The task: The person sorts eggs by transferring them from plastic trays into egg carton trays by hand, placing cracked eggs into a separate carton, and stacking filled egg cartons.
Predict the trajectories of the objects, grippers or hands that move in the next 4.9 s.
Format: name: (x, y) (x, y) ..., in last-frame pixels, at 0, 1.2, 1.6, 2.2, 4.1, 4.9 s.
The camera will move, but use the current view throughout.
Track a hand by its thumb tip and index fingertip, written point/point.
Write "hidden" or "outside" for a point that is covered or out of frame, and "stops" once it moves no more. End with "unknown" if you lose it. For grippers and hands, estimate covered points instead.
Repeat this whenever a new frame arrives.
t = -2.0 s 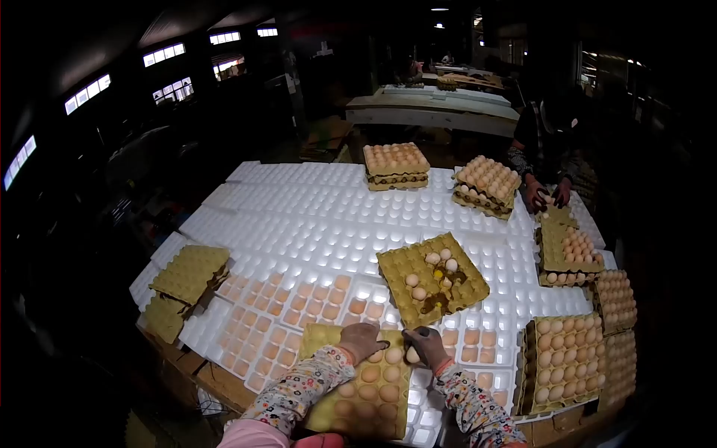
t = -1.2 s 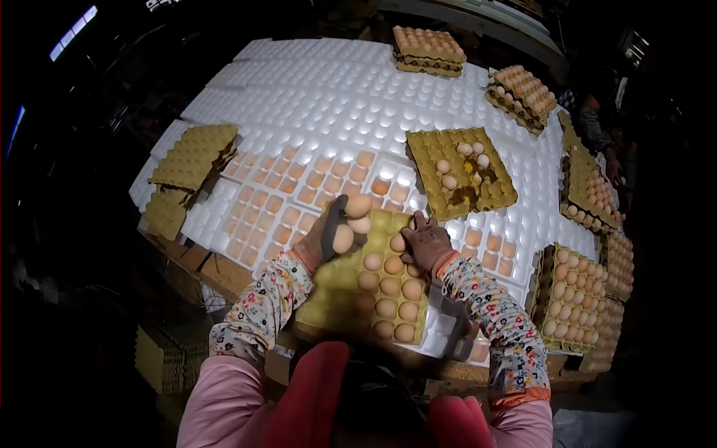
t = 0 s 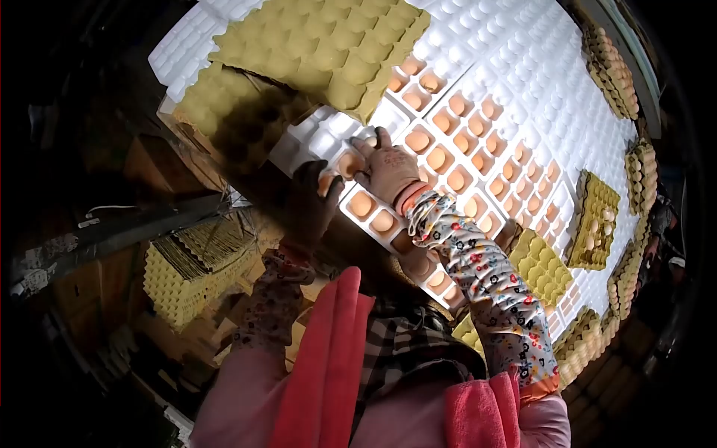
handful of brown eggs: hidden hidden hidden (508, 333) (508, 333) (526, 339)
handful of brown eggs: hidden hidden hidden hidden (521, 370) (534, 340)
left hand: (342, 184)/(326, 160) (537, 315)/(541, 299) (560, 303)/(551, 301) (532, 328)/(534, 308) (500, 366)/(508, 360) (521, 353)/(534, 341)
right hand: (359, 169)/(358, 142) (550, 319)/(560, 303) (536, 334)/(543, 322) (536, 331)/(538, 321) (527, 364)/(528, 355) (529, 351)/(537, 335)

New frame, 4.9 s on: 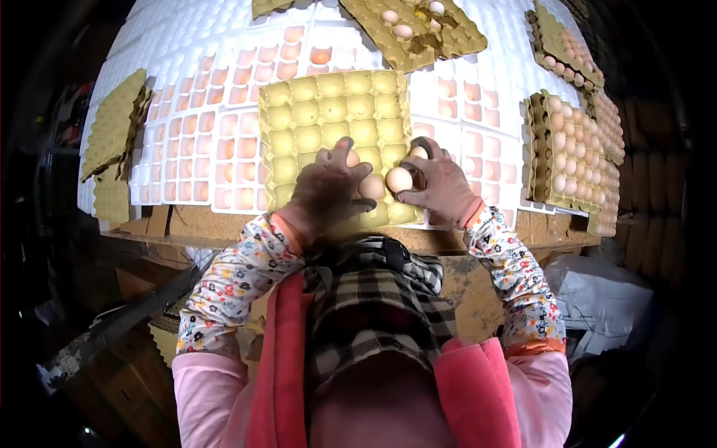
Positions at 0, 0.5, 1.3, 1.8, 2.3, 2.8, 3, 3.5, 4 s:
yellow pulp egg tray: (338, 148) (338, 148) (341, 142) (339, 148) (92, 105) (106, 115) (100, 119) (116, 133) (75, 163)
stack of empty yellow egg trays: (115, 125) (115, 125) (115, 125) (115, 125) (115, 125) (115, 125) (115, 125) (116, 134) (81, 163)
handful of brown eggs: (364, 176) (438, 113) hidden hidden hidden hidden hidden hidden hidden
handful of brown eggs: (406, 171) (462, 134) (488, 71) hidden hidden hidden hidden hidden hidden
left hand: (367, 196)/(366, 167) (438, 115)/(436, 103) (425, 143)/(430, 110) (349, 216)/(363, 184) (79, 164)/(84, 128) (122, 124)/(106, 103) (114, 132)/(103, 104) (91, 165)/(92, 178) (81, 209)/(83, 201)
right hand: (410, 189)/(409, 163) (458, 145)/(466, 124) (485, 65)/(489, 56) (458, 86)/(463, 76) (451, 155)/(453, 145) (388, 142)/(406, 132) (386, 142)/(404, 133) (397, 148)/(419, 142) (391, 142)/(407, 134)

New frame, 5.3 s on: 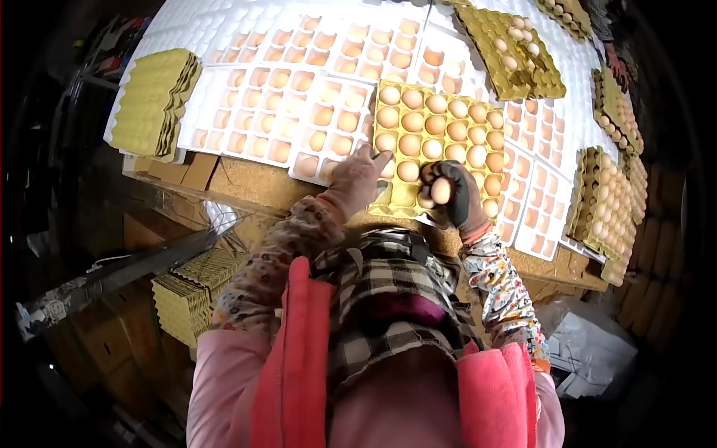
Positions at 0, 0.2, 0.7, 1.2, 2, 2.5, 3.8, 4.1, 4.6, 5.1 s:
handful of brown eggs: (384, 166) (366, 151) (364, 112) (379, 14) (308, 14) hidden hidden hidden hidden hidden
handful of brown eggs: (436, 190) (413, 166) (418, 130) (446, 36) (310, 2) hidden hidden hidden hidden hidden
handful of brown eggs: hidden hidden hidden hidden hidden (399, 86) (407, 57) (273, 19) hidden hidden
handful of brown eggs: hidden hidden hidden hidden hidden (414, 89) (459, 100) (373, 20) outside hidden
left hand: (385, 177)/(381, 151) (375, 162)/(374, 138) (359, 93)/(372, 103) (386, 22)/(373, 12) (314, 15)/(299, 2) (388, 105)/(399, 87) (400, 57)/(393, 55) (284, 23)/(271, 16) outside (306, 0)/outside
right hand: (429, 185)/(428, 172) (407, 180)/(414, 162) (416, 154)/(414, 131) (440, 41)/(455, 36) outside (411, 95)/(411, 75) (461, 115)/(455, 88) (369, 19)/(377, 20) outside (397, 100)/(402, 88)

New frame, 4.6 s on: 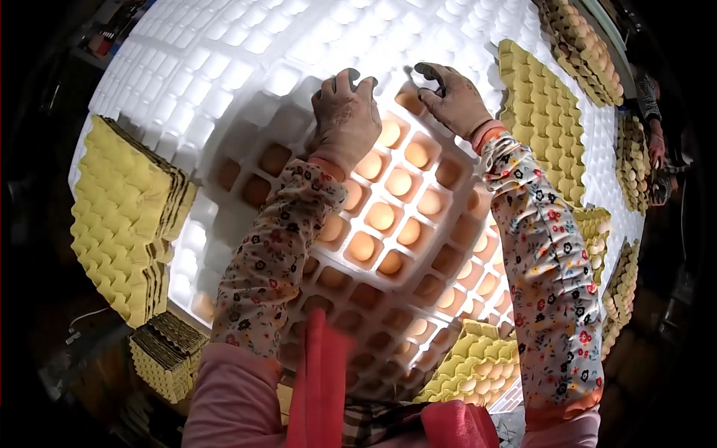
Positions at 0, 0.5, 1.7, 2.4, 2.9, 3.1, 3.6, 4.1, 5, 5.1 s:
handful of brown eggs: hidden hidden (509, 380) (499, 441) (188, 329) hidden hidden hidden hidden hidden
handful of brown eggs: hidden hidden hidden (519, 371) (449, 391) (244, 344) (212, 265) hidden hidden hidden
handful of brown eggs: hidden hidden hidden hidden hidden hidden hidden (453, 408) (460, 414) (475, 402)
handful of brown eggs: hidden hidden hidden hidden hidden hidden hidden (466, 420) (490, 416) (504, 426)
left hand: (369, 98)/(364, 79) (424, 159)/(412, 127) (511, 388)/(512, 368) (515, 439)/(510, 431) (197, 337)/(183, 320) (180, 297)/(175, 282) (199, 256)/(188, 234) (404, 428)/(425, 415) (468, 416)/(473, 399) (472, 409)/(481, 391)
right hand: (414, 99)/(412, 71) (467, 396)/(478, 375) (524, 359)/(531, 348) (517, 377)/(526, 361) (462, 394)/(457, 378) (251, 355)/(248, 328) (215, 268)/(218, 246) (457, 426)/(474, 416) (492, 420)/(491, 409) (508, 428)/(506, 414)

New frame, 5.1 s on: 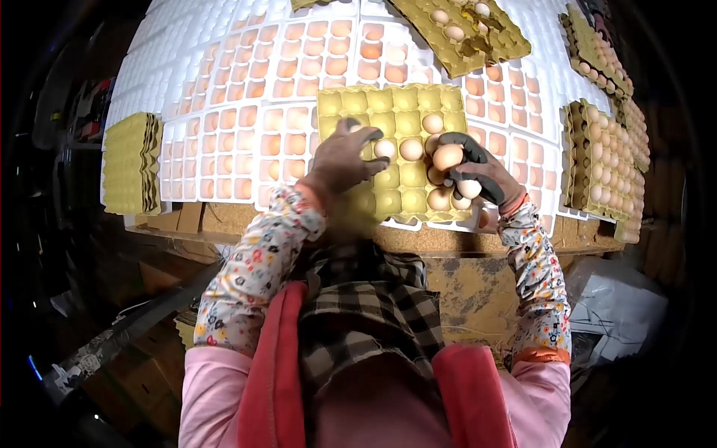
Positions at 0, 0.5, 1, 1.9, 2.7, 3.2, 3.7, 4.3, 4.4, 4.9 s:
handful of brown eggs: (361, 137) (229, 162) hidden hidden hidden hidden hidden hidden hidden hidden
handful of brown eggs: (454, 168) (405, 141) (173, 89) hidden hidden hidden hidden hidden hidden hidden
handful of brown eggs: hidden hidden hidden hidden (497, 195) (497, 160) (481, 232) (556, 205) (563, 202) (572, 151)
handful of brown eggs: hidden hidden hidden hidden (438, 145) (437, 143) (440, 174) (561, 178) (560, 162) hidden
left hand: (371, 151)/(372, 130) (234, 162)/(230, 156) (170, 104)/(165, 94) (185, 82)/(179, 80) (447, 130)/(439, 114) (436, 153)/(435, 129) (436, 186)/(435, 161) (555, 189)/(561, 170) (555, 170)/(561, 158) (561, 114)/(567, 101)
right hand: (454, 161)/(439, 148) (408, 156)/(406, 131) (171, 97)/(179, 80) (200, 105)/(208, 85) (499, 187)/(494, 172) (494, 161)/(484, 141) (490, 222)/(481, 215) (551, 210)/(564, 194) (561, 210)/(568, 197) (568, 149)/(568, 140)

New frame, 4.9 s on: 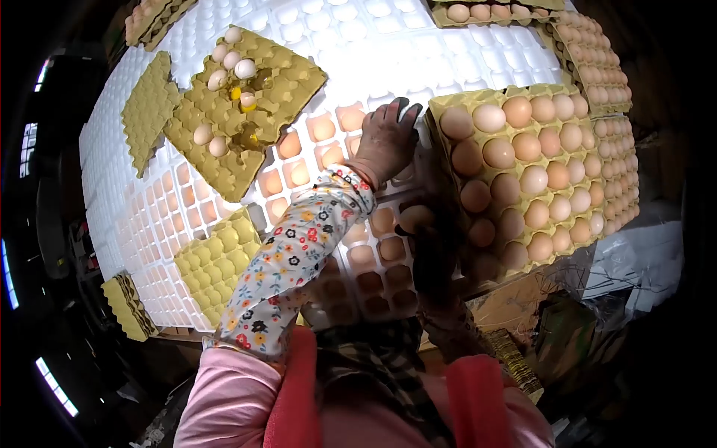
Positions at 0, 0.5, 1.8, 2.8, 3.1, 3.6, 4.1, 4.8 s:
yellow pulp egg tray: (224, 263) (242, 282) (109, 335) (122, 312) stops
handful of brown eggs: (416, 220) (326, 169) hidden hidden hidden hidden hidden hidden
left hand: (413, 136)/(416, 107) (205, 315)/(185, 301) (126, 335)/(116, 340) (451, 318)/(445, 293) (463, 275)/(458, 251) (477, 236)/(463, 192) (353, 341)/(329, 315) (244, 231)/(237, 216)
right hand: (399, 226)/(411, 198) (317, 182)/(322, 157) (267, 328)/(268, 311) (524, 303)/(546, 274) (540, 275)/(541, 252) (561, 238)/(547, 202) (513, 213)/(507, 174) (286, 218)/(285, 213)

